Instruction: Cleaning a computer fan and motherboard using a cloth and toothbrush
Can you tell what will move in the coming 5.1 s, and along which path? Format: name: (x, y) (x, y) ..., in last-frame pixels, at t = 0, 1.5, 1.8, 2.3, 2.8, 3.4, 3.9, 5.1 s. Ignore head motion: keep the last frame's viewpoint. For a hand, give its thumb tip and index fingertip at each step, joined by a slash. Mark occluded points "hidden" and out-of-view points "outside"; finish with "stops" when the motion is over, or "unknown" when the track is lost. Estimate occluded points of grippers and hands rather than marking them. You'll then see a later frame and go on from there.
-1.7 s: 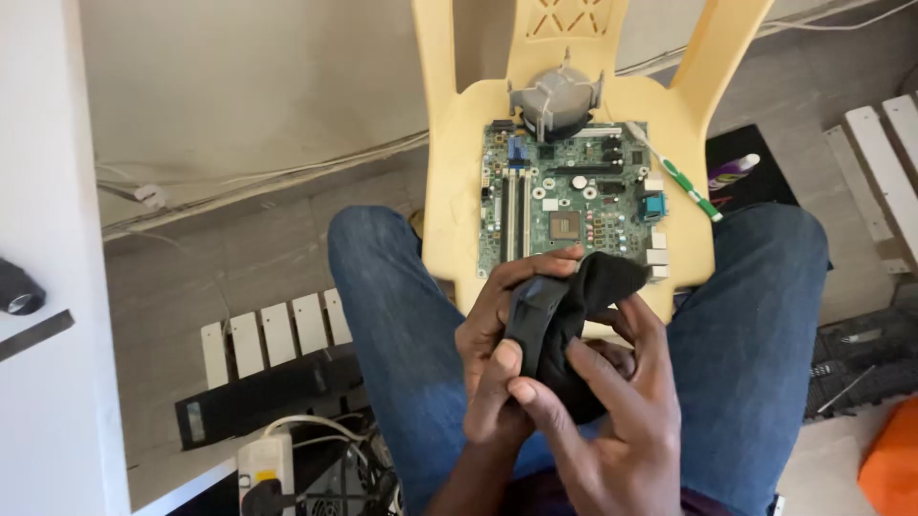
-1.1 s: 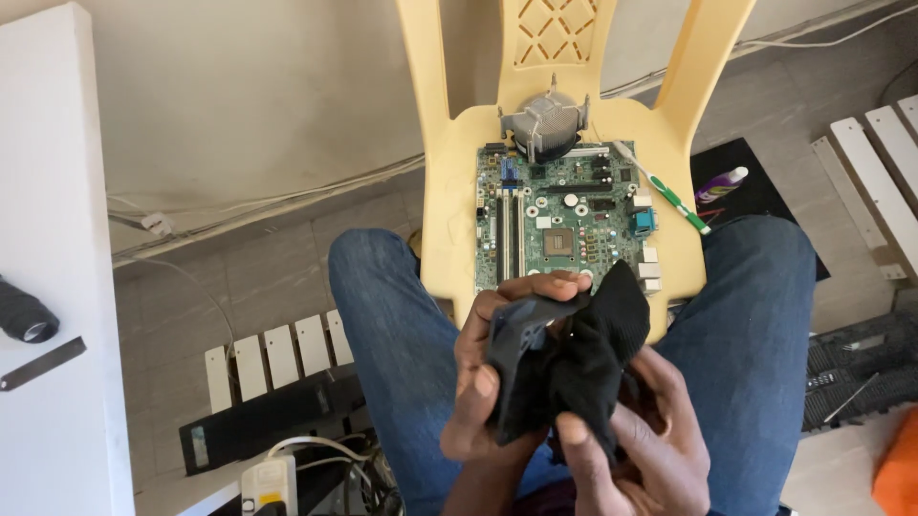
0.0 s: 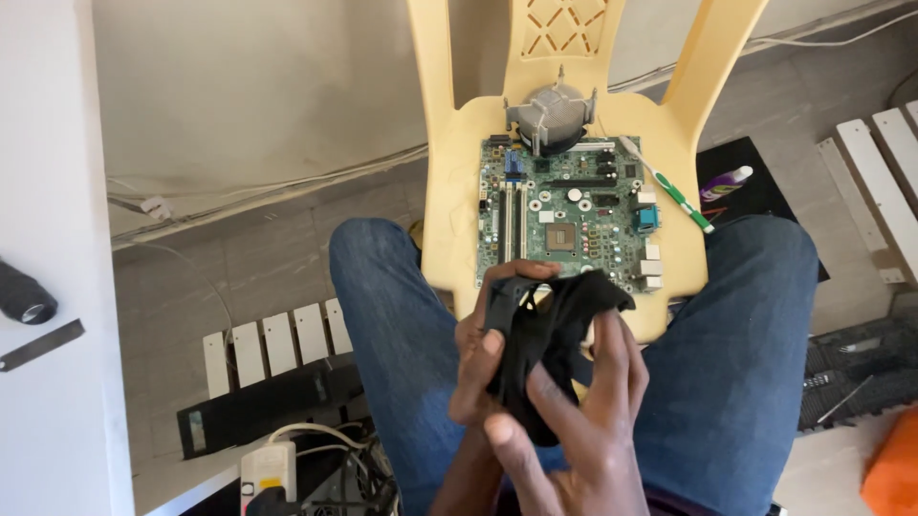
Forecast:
black computer fan: (534, 337) (496, 333) (499, 338) (519, 356) (519, 355) (502, 350) (513, 362) (546, 343)
black cloth: (562, 337) (524, 354) (545, 351) (568, 326) (560, 350) (546, 361) (563, 339) (591, 325)
left hand: (500, 343)/(545, 281) (440, 336)/(477, 342) (432, 338)/(486, 283) (487, 367)/(550, 292) (486, 363)/(552, 296) (477, 375)/(532, 284) (482, 373)/(546, 294) (519, 362)/(570, 270)
right hand: (504, 417)/(520, 368) (467, 445)/(486, 378) (491, 426)/(520, 365) (526, 408)/(518, 345) (493, 427)/(510, 362) (523, 421)/(580, 344) (481, 415)/(516, 344) (509, 403)/(545, 345)

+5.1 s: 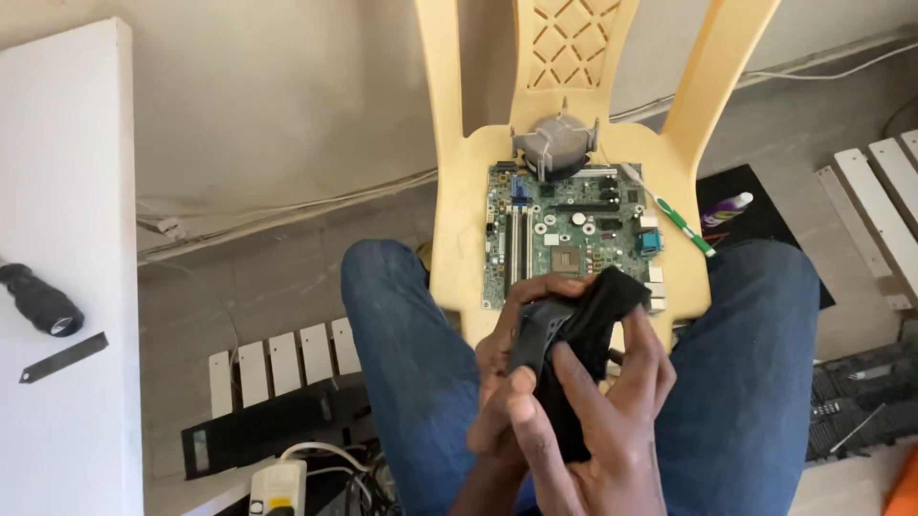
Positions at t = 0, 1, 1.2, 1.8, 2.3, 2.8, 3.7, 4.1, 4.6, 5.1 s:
black computer fan: (545, 355) (536, 344) (551, 348) (553, 363) (516, 337) (508, 336) (547, 340) (546, 347) (534, 329) (576, 331)
black cloth: (588, 341) (576, 347) (598, 329) (594, 360) (553, 353) (582, 360) (593, 339) (588, 319) (548, 367) (564, 391)
left hand: (521, 373)/(567, 288) (497, 351)/(564, 304) (531, 366)/(574, 295) (542, 374)/(579, 297) (479, 345)/(532, 280) (437, 336)/(507, 279) (495, 334)/(557, 290) (500, 341)/(568, 289) (467, 313)/(532, 274) (504, 334)/(539, 305)
right hand: (512, 416)/(545, 361) (551, 412)/(545, 387) (537, 428)/(540, 353) (537, 419)/(536, 363) (501, 446)/(522, 393) (555, 398)/(564, 398) (562, 351)/(562, 340) (574, 335)/(560, 332) (535, 389)/(517, 376) (532, 356)/(534, 355)

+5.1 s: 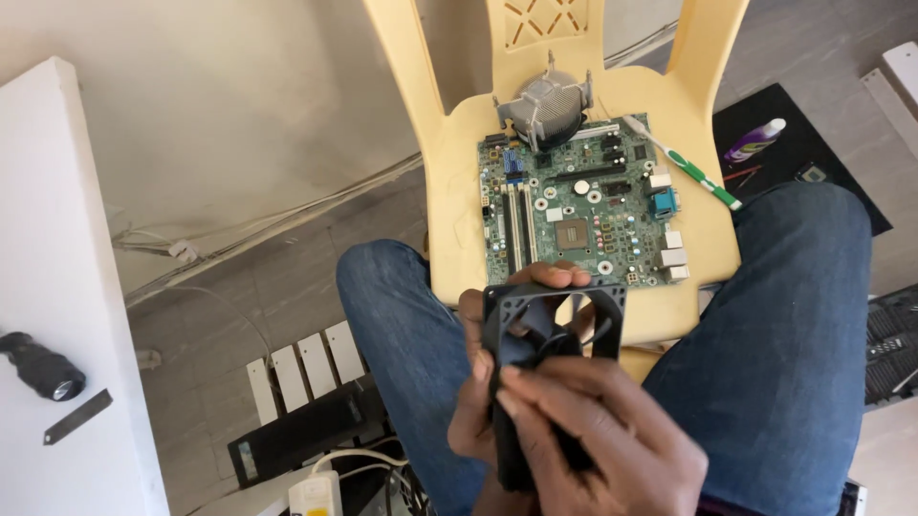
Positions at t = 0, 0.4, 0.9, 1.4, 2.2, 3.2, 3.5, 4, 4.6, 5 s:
black computer fan: (552, 351) (541, 363) (536, 365) (513, 364) (529, 376) (532, 364) (553, 378) (532, 364) (544, 417) (543, 452)
black cloth: (545, 423) (557, 406) (561, 395) (547, 419) (613, 346) (610, 340) (594, 361) (579, 339) (544, 376) (583, 480)
left hand: (468, 365)/(506, 325) (470, 359)/(535, 302) (462, 353)/(539, 291) (452, 368)/(527, 297) (478, 374)/(547, 295) (480, 349)/(549, 288) (513, 331)/(536, 360) (494, 353)/(549, 301) (520, 348)/(535, 375) (530, 386)/(537, 400)
right hand: (506, 384)/(507, 383) (520, 433)/(501, 433) (553, 463)/(516, 430) (528, 450)/(522, 432) (582, 298)/(587, 300) (594, 305)/(600, 286) (563, 318)/(554, 311) (569, 305)/(576, 289) (534, 411)/(504, 404) outside

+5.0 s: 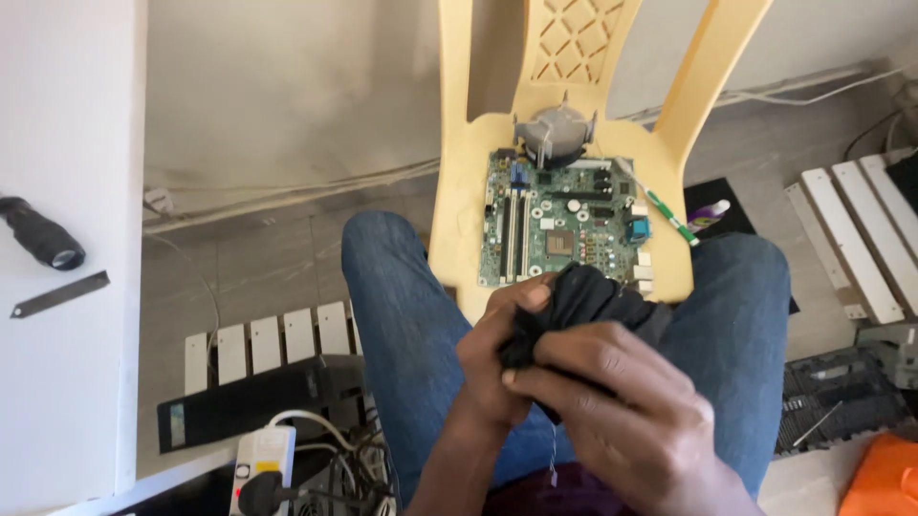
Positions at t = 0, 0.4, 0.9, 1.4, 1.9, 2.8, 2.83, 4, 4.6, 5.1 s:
black computer fan: (542, 351) (519, 323) (538, 325) (560, 323) (521, 289) (579, 269) (577, 271) (535, 287) (532, 284) (530, 281)
black cloth: (595, 318) (597, 392) (586, 325) (608, 324) (578, 343) (587, 366) (586, 368) (610, 340) (698, 326) (608, 336)
left hand: (538, 292)/(540, 310) (474, 277)/(557, 268) (506, 293)/(533, 315) (526, 306)/(559, 303) (498, 278)/(512, 224) (507, 285)/(550, 242) (503, 280)/(548, 241) (471, 257)/(503, 261) (468, 256)/(513, 237) (485, 263)/(496, 270)
right hand: (550, 378)/(517, 372) (584, 392)/(572, 379) (587, 283)/(579, 273) (644, 311)/(656, 279) (607, 320)/(585, 276) (638, 275)/(594, 254) (635, 276)/(594, 255) (656, 291)/(655, 291) (722, 296)/(720, 279) (635, 307)/(629, 294)

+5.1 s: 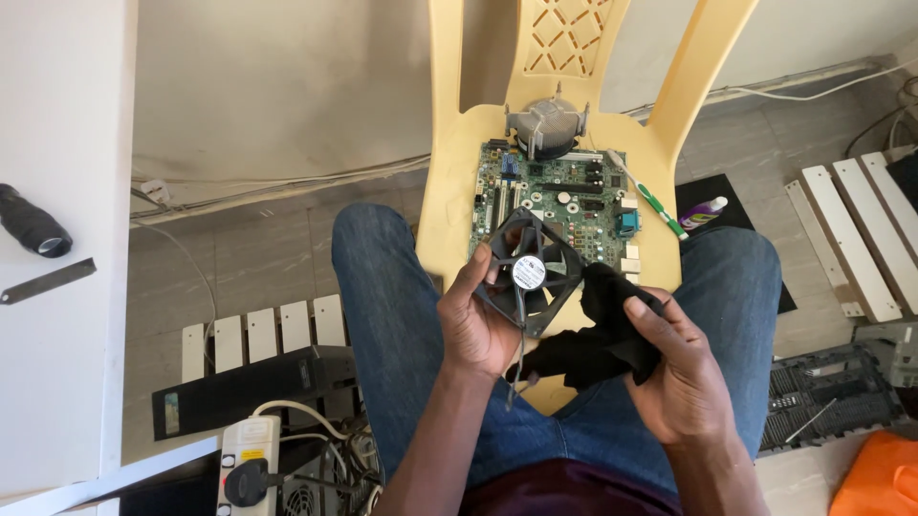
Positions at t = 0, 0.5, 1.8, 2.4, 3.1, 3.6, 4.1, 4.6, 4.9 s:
black computer fan: (528, 272) (528, 267) (518, 265) (513, 264) (511, 261) (515, 264) (545, 253) (515, 217) (512, 213)
black cloth: (602, 334) (607, 334) (598, 307) (593, 295) (595, 296) (596, 308) (608, 275) (604, 260) (585, 253)
left hand: (484, 251)/(495, 260) (461, 236)/(540, 215) (455, 229)/(510, 225) (451, 226)/(512, 212) (448, 224)/(502, 213) (451, 222)/(511, 210) (479, 226)/(536, 201) (441, 186)/(513, 162) (447, 185)/(512, 159)
right hand: (633, 307)/(628, 293) (652, 284)/(638, 286) (623, 261)/(612, 256) (587, 258)/(590, 234) (576, 261)/(586, 242) (592, 256)/(598, 254) (593, 229)/(615, 218) (613, 233)/(614, 216) (587, 237)/(581, 220)

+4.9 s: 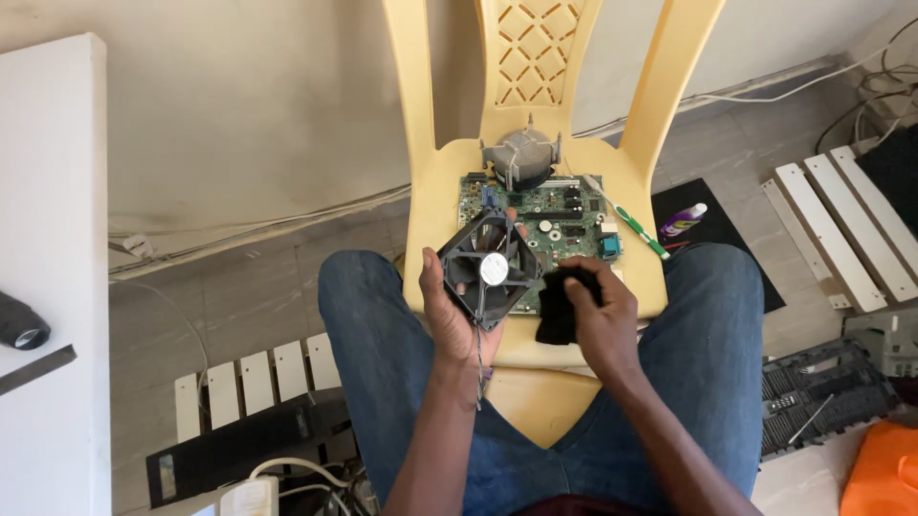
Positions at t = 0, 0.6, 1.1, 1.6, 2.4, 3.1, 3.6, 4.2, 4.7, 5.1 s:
black computer fan: (491, 268) (500, 272) (498, 280) (499, 278) (495, 283) (496, 282) (511, 292) (519, 297) (482, 292) (495, 296)
green and white toothbrush: (627, 218) (627, 216) (676, 207) (527, 362) (530, 384) (540, 390) (533, 371) (530, 383) (562, 408) (528, 397)
left hand: (423, 249)/(487, 213) (427, 247)/(493, 248) (428, 259)/(500, 242) (438, 264)/(508, 224) (443, 274)/(494, 231) (436, 267)/(480, 236) (451, 275)/(502, 239) (458, 285)/(513, 256) (423, 281)/(491, 236) (440, 292)/(511, 246)
right hand: (568, 281)/(560, 265) (641, 241)/(649, 217) (669, 246)/(669, 230) (540, 395)/(531, 343) (524, 401)/(520, 365) (562, 413)/(548, 389) (547, 395)/(536, 351) (541, 406)/(527, 363) (589, 425)/(556, 396) (546, 419)/(528, 380)

